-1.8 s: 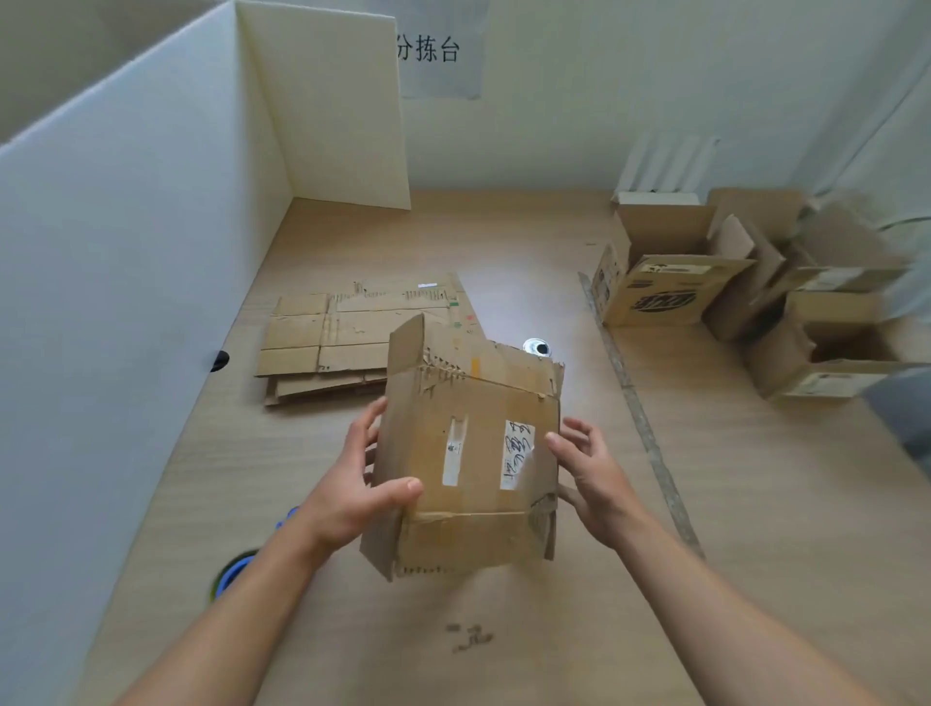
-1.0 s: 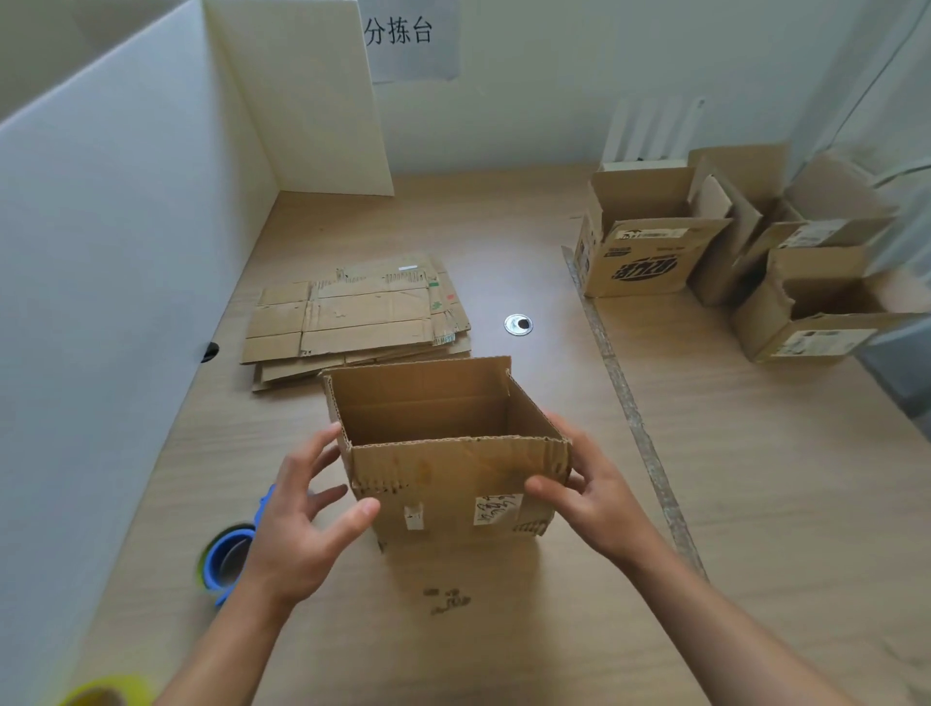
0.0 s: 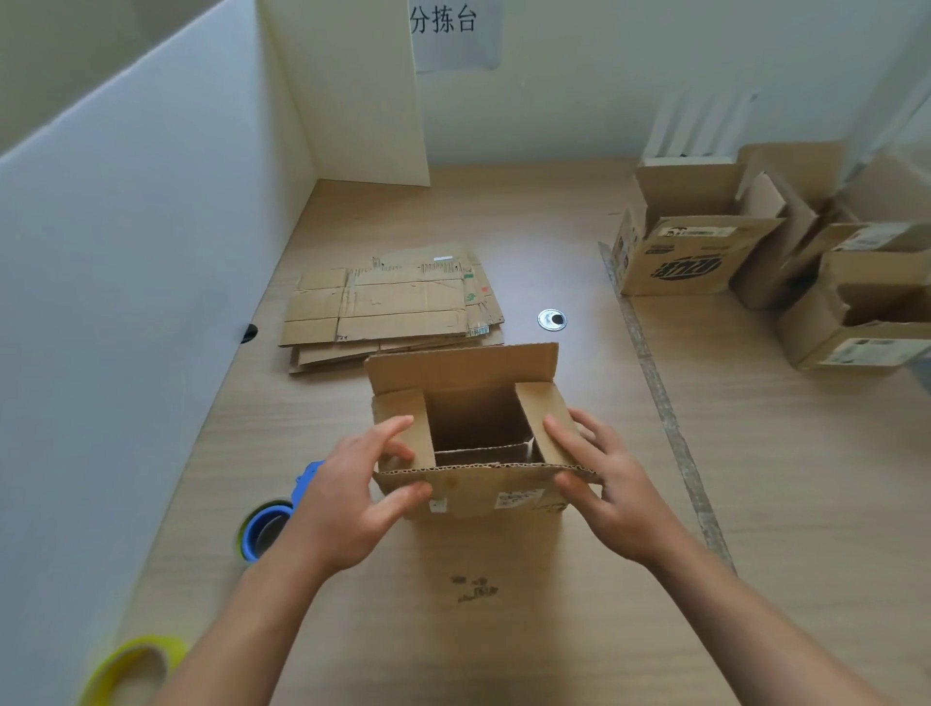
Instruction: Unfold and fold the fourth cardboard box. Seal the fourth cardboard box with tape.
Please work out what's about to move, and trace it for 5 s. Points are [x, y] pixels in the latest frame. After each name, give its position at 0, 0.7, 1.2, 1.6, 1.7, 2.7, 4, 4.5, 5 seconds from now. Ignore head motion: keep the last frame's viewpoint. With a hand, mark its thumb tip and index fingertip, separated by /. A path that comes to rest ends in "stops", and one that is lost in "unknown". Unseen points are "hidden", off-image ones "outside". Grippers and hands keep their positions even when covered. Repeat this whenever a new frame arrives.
small brown cardboard box with white labels: [477, 434] [490, 449] [490, 448] [493, 445] [494, 448] [506, 436] [471, 453] stops
blue tape dispenser: [275, 521] [275, 521] [275, 521] [275, 521] [275, 521] [275, 521] [275, 521] [297, 507] [315, 443]
left hand: [425, 489]/[417, 418] [426, 434]/[406, 389] [417, 430]/[411, 427] [428, 427]/[415, 388] [424, 423]/[413, 387] [432, 415]/[424, 386] [378, 461]/[364, 427] [328, 525]/[304, 459] [329, 452]/[303, 395]
right hand: [552, 469]/[545, 421] [555, 432]/[587, 372] [564, 431]/[569, 396] [567, 413]/[569, 384] [569, 409]/[568, 382] [573, 397]/[575, 371] [461, 457]/[463, 419] [460, 456]/[462, 419] [475, 441]/[475, 401]

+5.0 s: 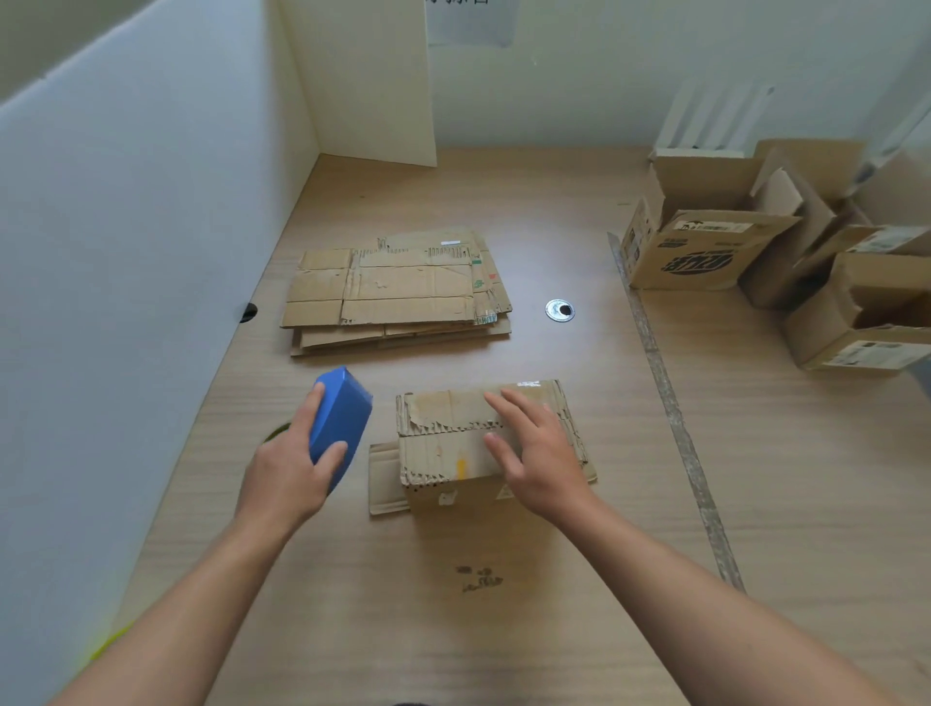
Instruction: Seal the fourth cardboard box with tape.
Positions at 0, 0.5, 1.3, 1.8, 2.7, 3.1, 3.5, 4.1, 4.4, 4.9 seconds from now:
blue tape dispenser: [326, 429] [447, 428] [473, 432] [476, 430] [478, 430] [477, 429] [481, 429] [404, 425] [331, 436] [317, 444]
left hand: [336, 438]/[311, 378] [424, 475]/[469, 412] [445, 470]/[496, 416] [454, 454]/[491, 402] [454, 453]/[490, 399] [453, 452]/[490, 397] [455, 452]/[495, 399] [393, 422]/[437, 384] [328, 433]/[379, 400] [318, 441]/[367, 415]
right hand: [488, 431]/[488, 391] [517, 416]/[517, 369] [516, 421]/[508, 430] [611, 402]/[610, 413] [571, 414]/[578, 436] [567, 417]/[583, 427] [552, 403]/[568, 427] [554, 405]/[564, 428] [553, 402]/[562, 426] [546, 404]/[553, 415]

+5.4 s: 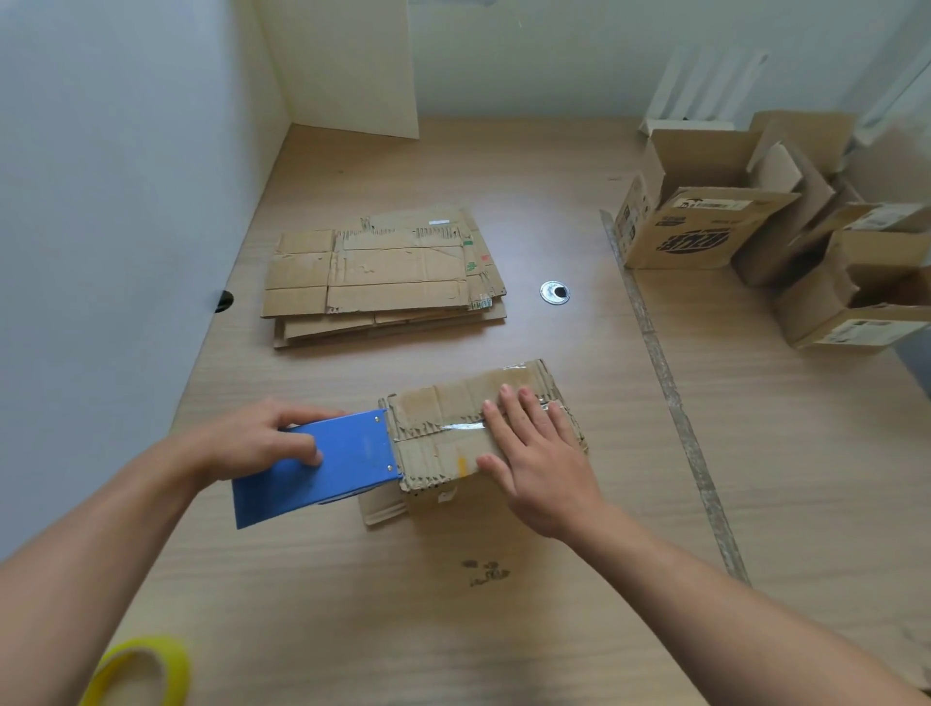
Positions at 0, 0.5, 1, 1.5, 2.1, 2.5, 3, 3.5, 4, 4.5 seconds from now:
small brown cardboard box with white labels: [477, 432] [481, 430] [478, 426] [474, 427] [479, 425] [484, 426] [486, 435] [476, 431] [460, 425] [452, 424]
blue tape dispenser: [317, 466] [335, 484] [329, 511] [312, 528] [350, 508] [357, 502] [319, 539] [290, 514] [310, 481] [319, 450]
left hand: [317, 455]/[362, 424] [331, 475]/[373, 441] [318, 509]/[350, 459] [303, 524]/[338, 479] [357, 484]/[386, 459] [365, 462]/[374, 458] [320, 509]/[328, 493] [283, 484]/[301, 451] [308, 459]/[315, 411] [325, 483]/[335, 424]
right hand: [484, 452]/[489, 395] [446, 468]/[452, 406] [446, 458]/[437, 412] [444, 462]/[433, 415] [444, 459]/[433, 413] [439, 464]/[430, 413] [432, 480]/[430, 436] [409, 458]/[422, 426] [437, 465]/[418, 418] [436, 464]/[427, 412]

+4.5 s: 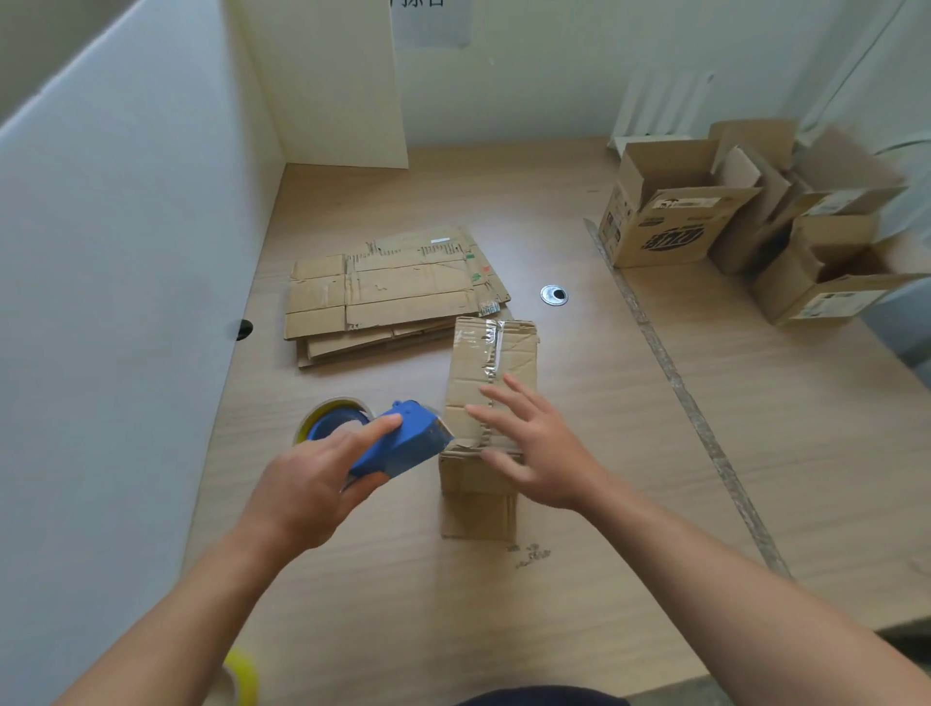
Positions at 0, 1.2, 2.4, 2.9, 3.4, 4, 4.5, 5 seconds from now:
blue tape dispenser: [378, 441] [433, 472] [385, 457] stops
left hand: [385, 472]/[391, 416] [419, 506]/[453, 440] [406, 447]/[434, 422] [411, 435]/[431, 421] stops
right hand: [481, 448]/[466, 402] [496, 433]/[492, 443] [555, 446]/[555, 477] [542, 451]/[534, 476] [537, 453]/[540, 474] [524, 464]/[537, 470] [532, 467]/[534, 458] [529, 461]/[533, 461]

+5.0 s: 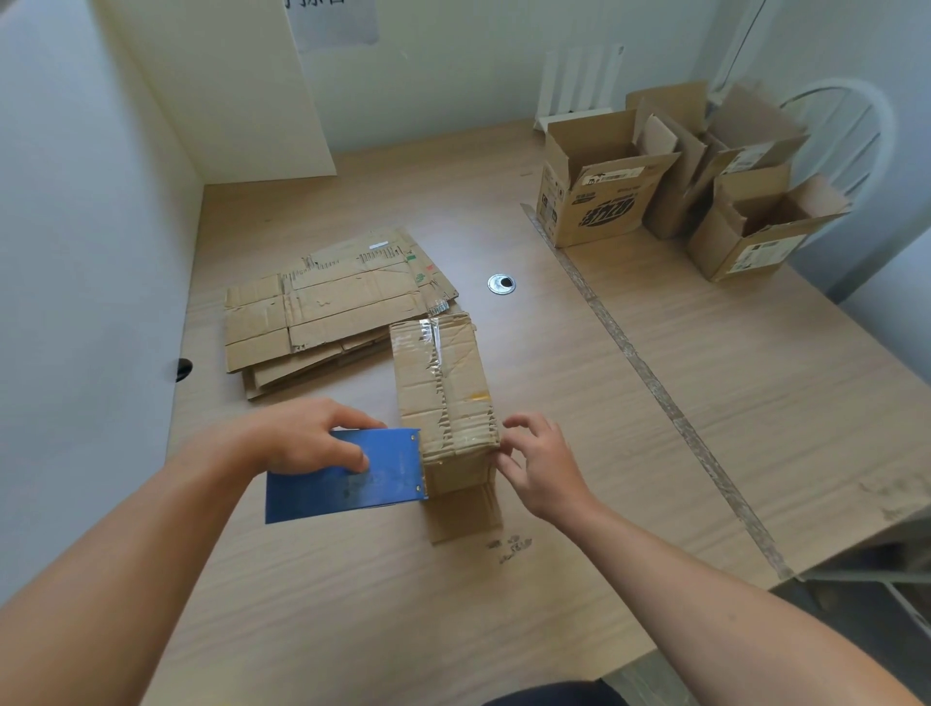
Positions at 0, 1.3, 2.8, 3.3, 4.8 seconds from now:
small brown cardboard box with white labels: [447, 410] [439, 406] [456, 418] [477, 429] [417, 433]
blue tape dispenser: [346, 473] [289, 496] [324, 488] [317, 485] [337, 483]
left hand: [367, 459]/[391, 430] [304, 483]/[328, 442] [317, 461]/[306, 420] [306, 460]/[295, 417] [329, 503]/[332, 433]
right hand: [495, 456]/[499, 455] [455, 456]/[437, 431] [456, 446]/[442, 386] [406, 468]/[420, 403] [440, 450]/[424, 420]

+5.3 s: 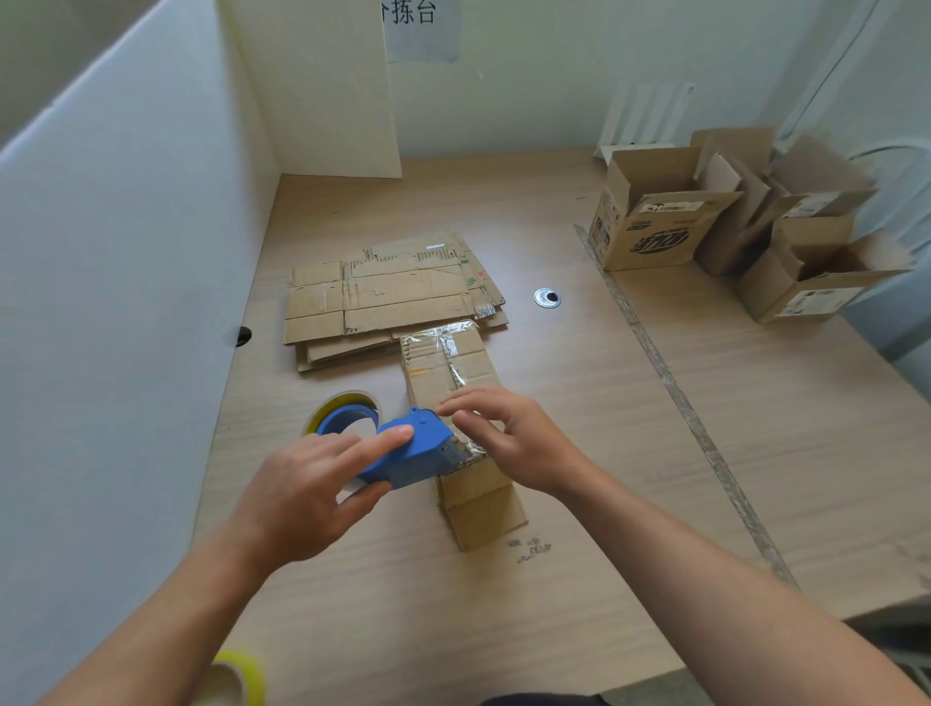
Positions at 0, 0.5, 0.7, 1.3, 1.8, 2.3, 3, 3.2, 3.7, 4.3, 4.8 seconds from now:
blue tape dispenser: [390, 443] [412, 463] [390, 478] [391, 484] [400, 480] [405, 478] [403, 477] [403, 477] [394, 477] [354, 487] [360, 459]
left hand: [386, 475]/[404, 419] [395, 493]/[419, 424] [372, 492]/[397, 423] [397, 468]/[429, 431] [414, 462]/[433, 443] [417, 458]/[438, 435] [412, 460]/[437, 436] [413, 459]/[438, 436] [400, 465]/[429, 431] [359, 469]/[374, 423] [380, 449]/[386, 432]
right hand: [457, 413]/[439, 405] [469, 415]/[465, 422] [523, 411]/[517, 427] [533, 425]/[533, 449] [530, 433]/[531, 456] [529, 447]/[530, 461] [518, 447]/[527, 445] [519, 452]/[502, 412] [493, 444]/[469, 421] [490, 451]/[466, 426] [484, 448]/[463, 422]

